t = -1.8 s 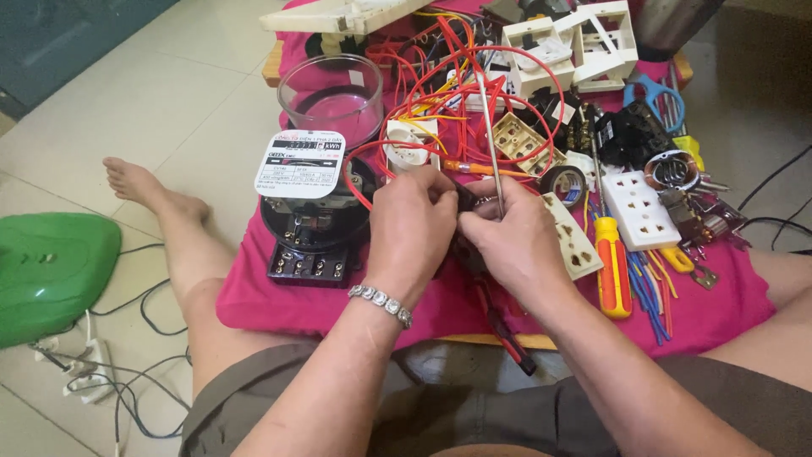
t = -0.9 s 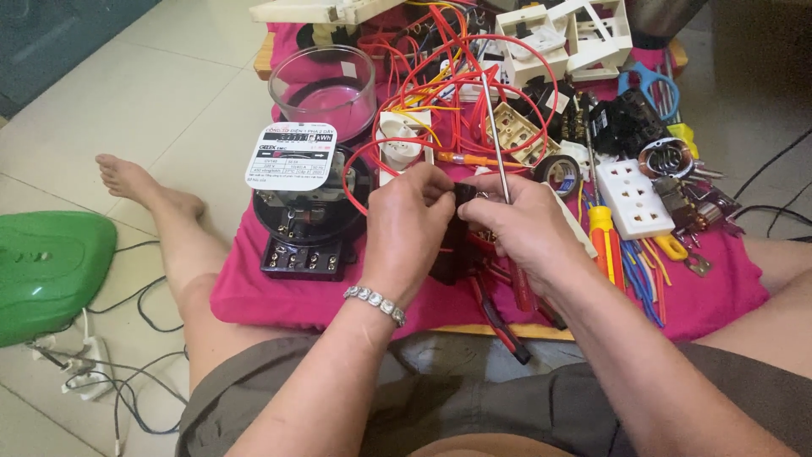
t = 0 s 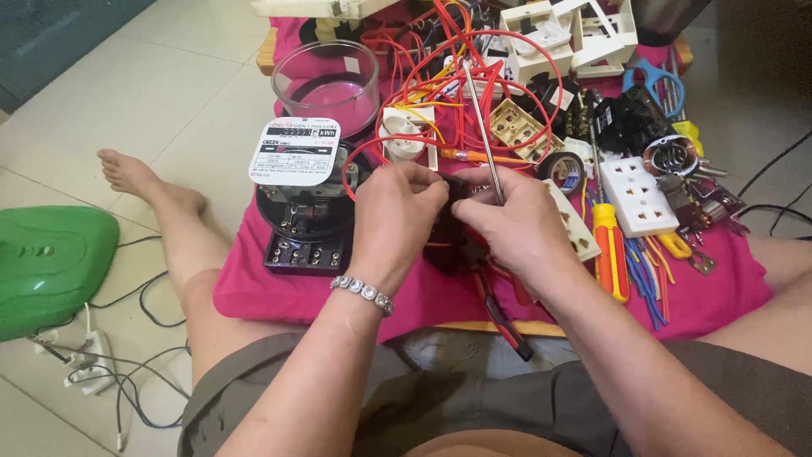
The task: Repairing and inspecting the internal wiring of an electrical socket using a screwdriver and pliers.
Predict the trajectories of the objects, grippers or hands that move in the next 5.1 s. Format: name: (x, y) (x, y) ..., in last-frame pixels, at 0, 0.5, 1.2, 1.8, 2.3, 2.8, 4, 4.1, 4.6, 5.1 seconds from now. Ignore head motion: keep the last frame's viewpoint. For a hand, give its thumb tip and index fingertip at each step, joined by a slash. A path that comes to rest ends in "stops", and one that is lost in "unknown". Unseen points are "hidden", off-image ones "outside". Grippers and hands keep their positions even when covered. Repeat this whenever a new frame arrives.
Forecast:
left hand: (437, 192)/(440, 192) (435, 192)/(439, 189) (434, 199)/(441, 203) (441, 186)/(439, 184) (447, 186)/(441, 185) (451, 186)/(445, 181) stops

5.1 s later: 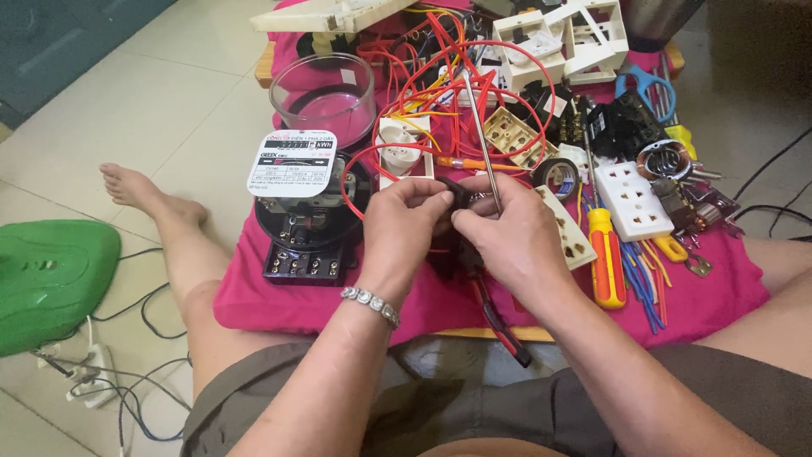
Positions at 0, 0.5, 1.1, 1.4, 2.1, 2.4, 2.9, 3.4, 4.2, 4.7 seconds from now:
red-handled long screwdriver: (494, 190) (488, 195) (487, 185) (488, 179) (583, 205) (581, 216) (576, 207) (497, 189) (505, 217) (497, 230)
black socket base: (450, 228) (445, 228) (449, 226) (451, 218) (407, 202) (424, 202) (432, 211) (439, 226) (432, 229) (429, 225)
scorched cream socket cover: (566, 230) (566, 230) (566, 230) (566, 230) (543, 230) (548, 225) (537, 209) (463, 206) (440, 205) (438, 209)
looped red wire: (357, 155) (357, 159) (350, 149) (350, 150) (354, 131) (368, 136) (370, 138) (371, 146) (366, 141) (370, 138)
left hand: (447, 199)/(444, 191) (438, 202)/(437, 197) (435, 194)/(444, 184) (430, 211)/(449, 181) (368, 177)/(389, 175) (375, 182)/(403, 179) (386, 188)/(414, 184) (422, 188)/(444, 185) (412, 187)/(423, 184) (418, 186)/(427, 182)
right hand: (460, 224)/(460, 193) (456, 231)/(454, 198) (448, 218)/(454, 186) (459, 213)/(460, 176) (535, 227)/(576, 210) (544, 245)/(570, 222) (526, 229)/(561, 190) (452, 237)/(478, 173) (465, 220)/(466, 202) (460, 229)/(449, 220)

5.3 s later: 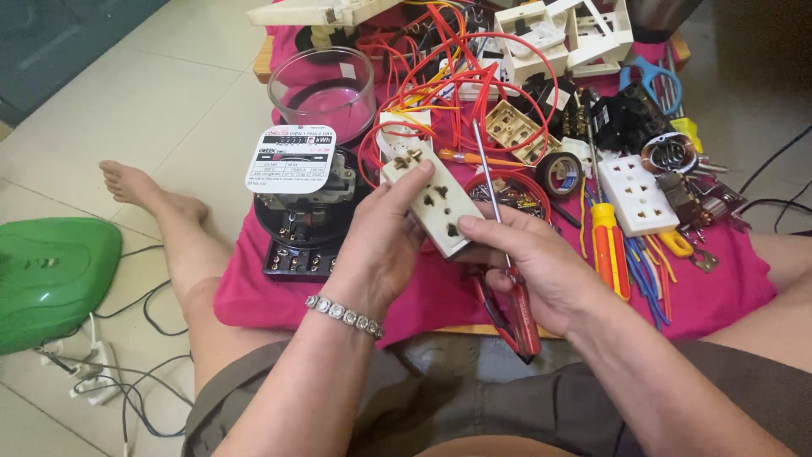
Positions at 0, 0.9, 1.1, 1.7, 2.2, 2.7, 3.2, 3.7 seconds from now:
red-handled long screwdriver: (501, 235) (494, 251) (492, 251) (496, 218) (502, 207) (506, 204) (495, 208) (499, 215)
black socket base: (428, 221) (426, 224) (425, 222) (424, 219) (422, 207) (427, 206) (420, 205) (418, 209)
scorched cream socket cover: (435, 201) (436, 203) (435, 200) (434, 193) (436, 176) (444, 166) (433, 178) (427, 187)
left hand: (419, 171)/(429, 171) (440, 154)/(419, 172) (439, 145)/(418, 169) (439, 137)/(413, 164) (360, 118)/(399, 144) (365, 160)/(397, 159) (373, 150)/(395, 157) (408, 161)/(415, 156)
right hand: (469, 225)/(453, 216) (455, 215)/(456, 220) (454, 215)/(456, 222) (437, 235)/(465, 201) (441, 224)/(466, 186) (454, 208)/(479, 174) (436, 233)/(467, 188) (458, 218)/(463, 191)

